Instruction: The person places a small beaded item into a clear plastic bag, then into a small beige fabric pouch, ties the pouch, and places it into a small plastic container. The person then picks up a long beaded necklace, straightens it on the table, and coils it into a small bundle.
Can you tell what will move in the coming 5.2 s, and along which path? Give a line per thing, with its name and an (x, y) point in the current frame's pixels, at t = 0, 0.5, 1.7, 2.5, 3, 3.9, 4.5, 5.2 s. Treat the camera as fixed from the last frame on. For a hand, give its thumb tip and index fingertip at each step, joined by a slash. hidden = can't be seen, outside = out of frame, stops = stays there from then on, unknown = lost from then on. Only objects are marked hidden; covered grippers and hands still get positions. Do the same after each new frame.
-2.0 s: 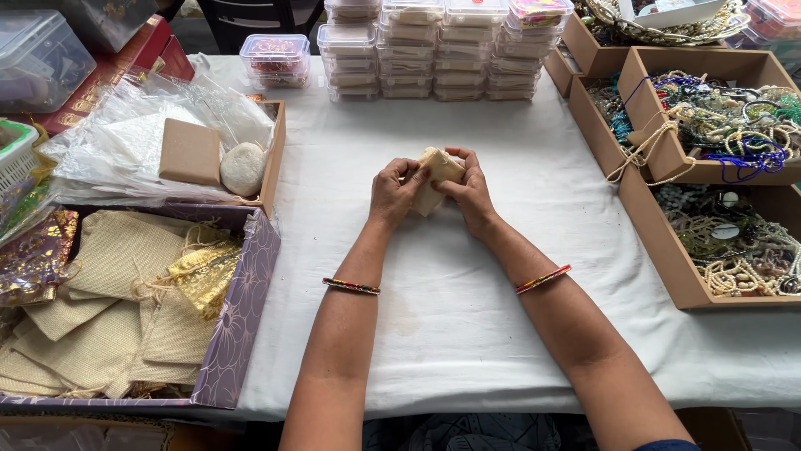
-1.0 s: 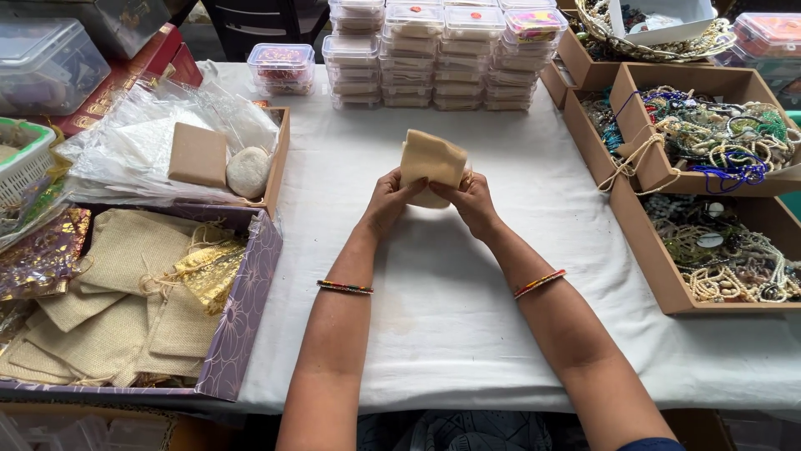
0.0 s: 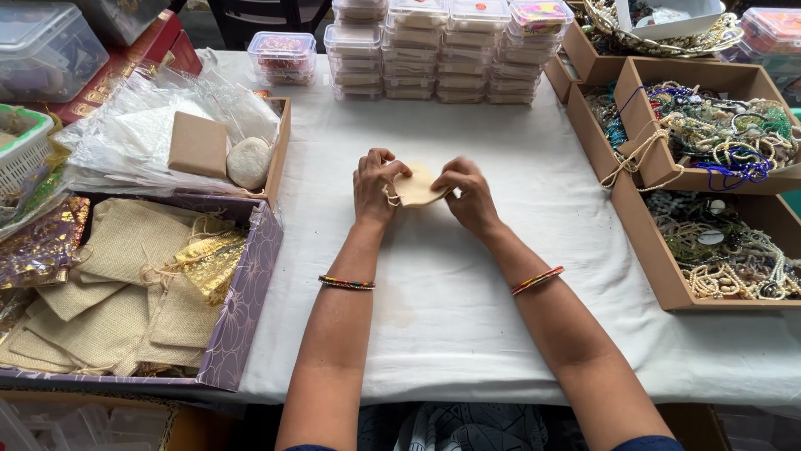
beige fabric pouch: (418, 185) (414, 189) (410, 183) (412, 177) (419, 197) (411, 208) (416, 209) (417, 192)
left hand: (403, 179)/(406, 172) (398, 225)/(405, 204) (397, 199)/(400, 196) (413, 233)/(411, 217) (402, 191)/(409, 187) (416, 202)/(406, 196) (415, 194)/(411, 193) (422, 200)/(420, 174)
right hand: (436, 193)/(433, 191) (446, 213)/(438, 206) (429, 207)/(432, 210) (427, 218)/(424, 211) (428, 204)/(424, 198) (420, 202)/(426, 194) (426, 189)/(430, 190) (427, 188)/(428, 185)

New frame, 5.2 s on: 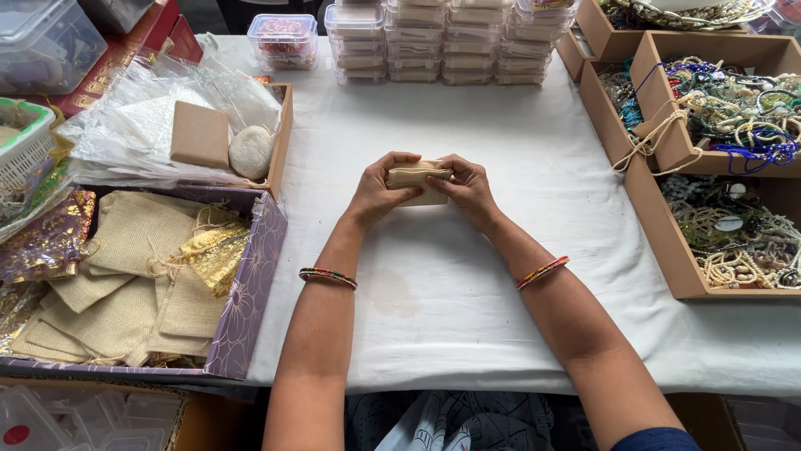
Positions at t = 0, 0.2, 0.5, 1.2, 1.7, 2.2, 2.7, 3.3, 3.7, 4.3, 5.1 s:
left hand: (425, 191)/(422, 165) (429, 195)/(423, 169) (430, 199)/(425, 173) (428, 202)/(424, 176) (423, 195)/(412, 187) (424, 195)/(411, 190) (413, 180)/(402, 175) (422, 195)/(413, 183) (418, 196)/(415, 187) (420, 190)/(415, 183) (424, 197)/(412, 196)
right hand: (429, 179)/(431, 176) (420, 191)/(425, 178) (414, 198)/(416, 189) (413, 198)/(416, 187) (418, 191)/(424, 187) (419, 190)/(429, 192) (424, 194)/(437, 186) (426, 193)/(425, 189) (422, 205)/(419, 197) (424, 190)/(418, 187) (428, 188)/(426, 182)

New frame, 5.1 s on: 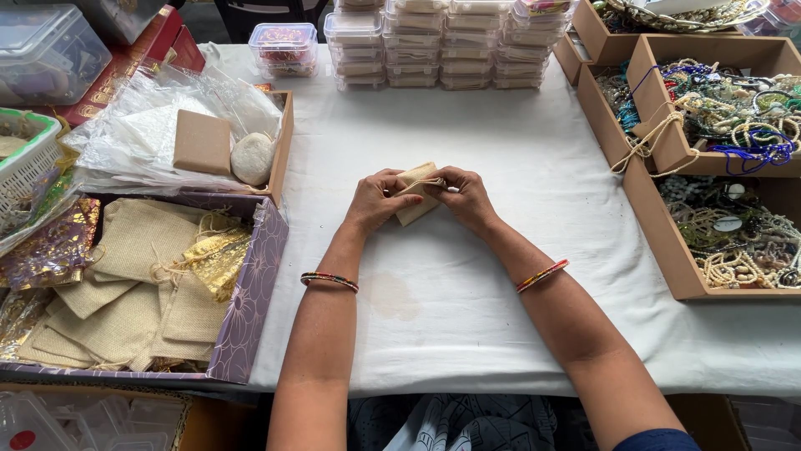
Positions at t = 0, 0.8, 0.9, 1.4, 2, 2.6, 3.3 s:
left hand: (422, 199)/(411, 197) (423, 198)/(417, 184) (423, 198)/(421, 186) (416, 195)/(423, 185) (421, 196)/(417, 183) (423, 194)/(411, 192) (412, 175)/(411, 168)

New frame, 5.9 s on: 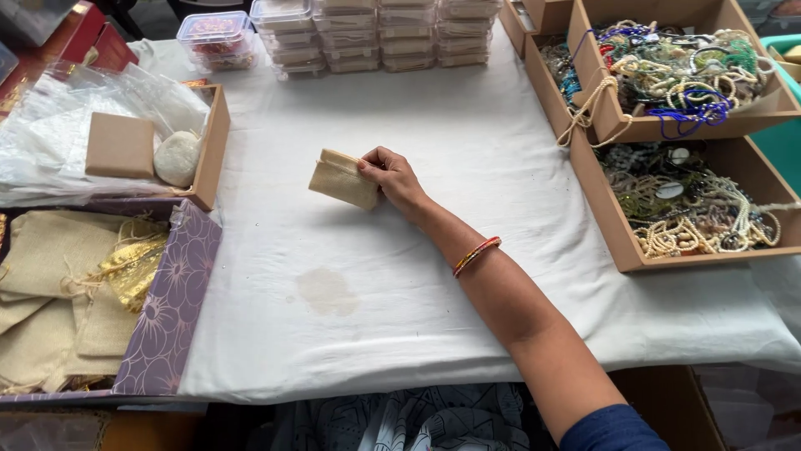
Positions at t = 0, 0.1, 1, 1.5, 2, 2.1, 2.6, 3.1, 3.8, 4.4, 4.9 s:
beige fabric pouch: (344, 179) (352, 167) (397, 132) (418, 120) (425, 122) (422, 121) (364, 135) (386, 118) (367, 126) (409, 95) (379, 175)
small clear plastic container with red sticker: hidden hidden (351, 133) (359, 139) (371, 167) (376, 169) (364, 164) (376, 154) (361, 153) (370, 154) (377, 165)
right hand: (360, 161)/(360, 169) (372, 152)/(371, 159) (419, 128)/(416, 134) (439, 125)/(437, 127) (440, 131)/(442, 128) (435, 135)/(426, 133) (370, 183)/(366, 149) (396, 140)/(396, 137) (368, 165)/(374, 138) (411, 129)/(406, 119) (396, 157)/(379, 152)

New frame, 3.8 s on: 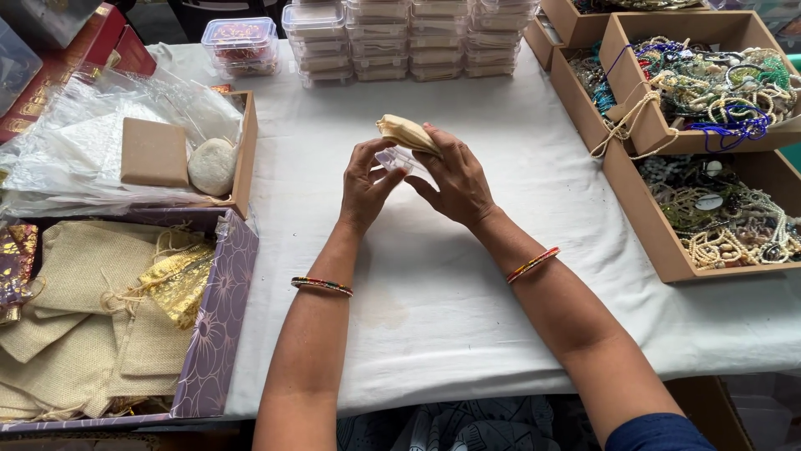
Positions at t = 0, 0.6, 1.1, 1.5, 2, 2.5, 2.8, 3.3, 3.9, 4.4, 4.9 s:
beige fabric pouch: (408, 134) (453, 103) (412, 183) (409, 183) (407, 182) (398, 181) (405, 180) (412, 179) hidden hidden hidden
small clear plastic container with red sticker: (400, 162) (403, 161) (409, 173) (409, 174) (411, 173) (405, 170) (406, 166) (408, 171) (407, 179) (399, 176) (431, 132)
left hand: (408, 169)/(398, 141) (394, 182)/(376, 139) (396, 208)/(386, 142) (401, 193)/(398, 174) (414, 208)/(394, 169) (410, 193)/(392, 166) (408, 193)/(398, 184) (406, 193)/(398, 194) (400, 211)/(391, 179) (407, 192)/(386, 166) (434, 202)/(413, 197)
right hand: (408, 174)/(415, 146) (453, 137)/(449, 127) (431, 165)/(414, 160) (421, 170)/(417, 165) (417, 189)/(414, 163) (414, 191)/(415, 192) (411, 198)/(417, 191) (422, 165)/(454, 113) (419, 203)/(425, 180) (413, 194)/(412, 167) (442, 148)/(450, 130)

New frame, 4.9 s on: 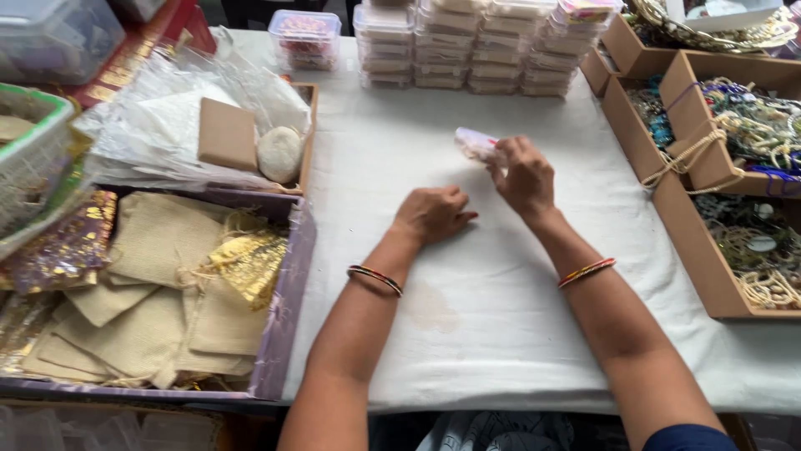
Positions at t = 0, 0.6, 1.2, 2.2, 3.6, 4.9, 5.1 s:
small clear plastic container with red sticker: (478, 145) (383, 26) (392, 14) hidden (383, 12) stops
white beaded necklace: hidden hidden hidden hidden (462, 228) (463, 175) (464, 183)
thin pale pink beaded loop: hidden hidden hidden hidden (460, 161) (478, 157) (478, 157)
left hand: (476, 213)/(454, 206) (480, 223)/(462, 226) (480, 225)/(460, 227) (449, 214)/(431, 214) (465, 229)/(457, 216) (456, 190)/(449, 181) (466, 187)/(464, 172)
right hand: (487, 162)/(498, 146) (395, 30)/(393, 27) (404, 49)/(400, 22) (708, 208)/(703, 193) (483, 185)/(478, 167) (494, 163)/(496, 158) (481, 173)/(485, 164)

